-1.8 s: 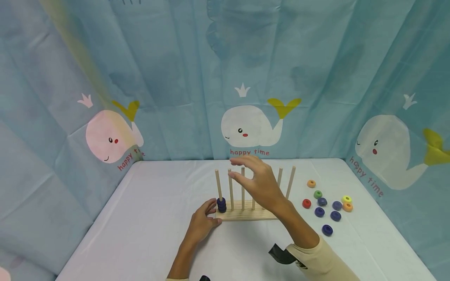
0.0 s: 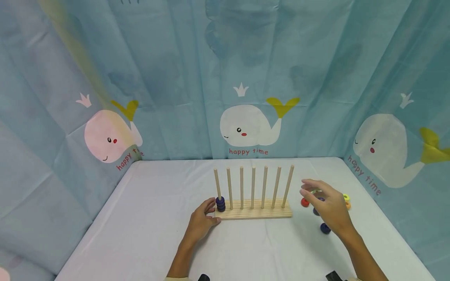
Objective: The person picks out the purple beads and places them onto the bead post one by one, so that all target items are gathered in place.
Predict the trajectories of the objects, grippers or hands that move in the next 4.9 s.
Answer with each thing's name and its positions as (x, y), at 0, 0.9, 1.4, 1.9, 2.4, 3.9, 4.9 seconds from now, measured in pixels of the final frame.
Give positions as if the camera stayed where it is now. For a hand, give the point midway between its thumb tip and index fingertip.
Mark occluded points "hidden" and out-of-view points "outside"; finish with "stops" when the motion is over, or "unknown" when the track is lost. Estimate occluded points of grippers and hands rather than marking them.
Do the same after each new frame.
purple bead: (325, 228) (325, 228) (325, 228) (325, 228) (325, 228) (313, 205) (295, 189)
right hand: (300, 189) (322, 199) (322, 213) (322, 225) (321, 229) (308, 206) (291, 191)

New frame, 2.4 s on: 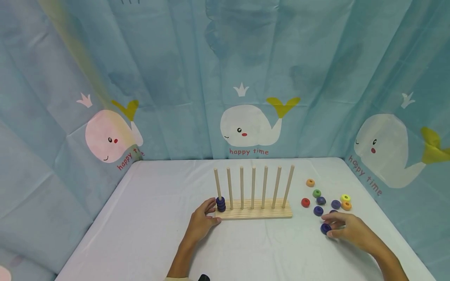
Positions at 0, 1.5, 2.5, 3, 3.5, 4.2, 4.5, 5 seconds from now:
purple bead: (326, 229) (313, 205) (295, 189) (284, 182) (269, 176) (246, 173) (240, 173) (227, 175)
right hand: (322, 230) (308, 206) (291, 192) (280, 186) (265, 180) (243, 176) (235, 176) (223, 178)

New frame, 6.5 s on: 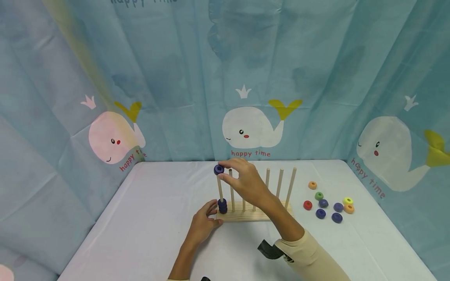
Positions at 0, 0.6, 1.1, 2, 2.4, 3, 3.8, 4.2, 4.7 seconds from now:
purple bead: (219, 169) (218, 173) (222, 199) stops
right hand: (214, 172) (213, 170) (217, 169) (255, 172) (277, 176) (304, 185) (321, 196) (325, 199) (328, 203)

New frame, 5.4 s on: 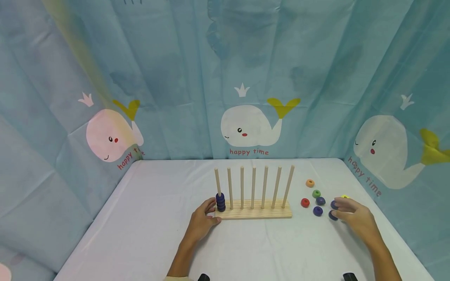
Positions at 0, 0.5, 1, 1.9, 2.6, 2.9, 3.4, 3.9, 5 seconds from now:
purple bead: (333, 215) (333, 214) (332, 215) (329, 207) (318, 197) (315, 191) (311, 182) (299, 176) (254, 172)
right hand: (332, 207) (331, 213) (330, 215) (326, 209) (315, 198) (311, 192) (308, 183) (295, 178) (251, 176)

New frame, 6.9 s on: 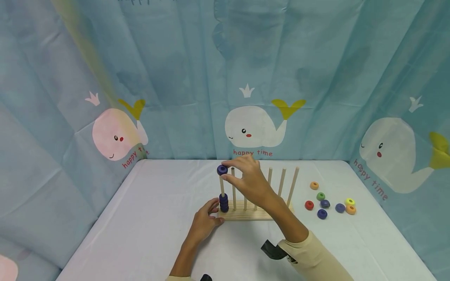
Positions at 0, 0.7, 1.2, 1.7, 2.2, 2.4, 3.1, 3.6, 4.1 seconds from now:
purple bead: (222, 169) (221, 167) (223, 193) stops
right hand: (217, 172) (215, 169) (218, 171) (228, 170) (256, 173) (267, 174) (303, 179) (324, 184) (332, 190)

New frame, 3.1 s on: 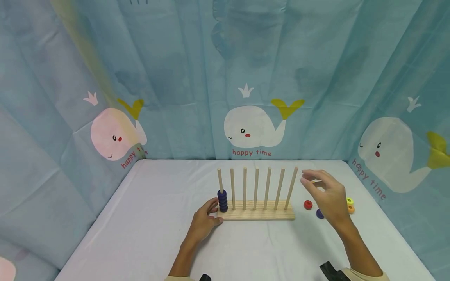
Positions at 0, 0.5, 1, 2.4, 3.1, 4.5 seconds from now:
right hand: (301, 179) (322, 184) (331, 189) (339, 202) (336, 207) (330, 207)

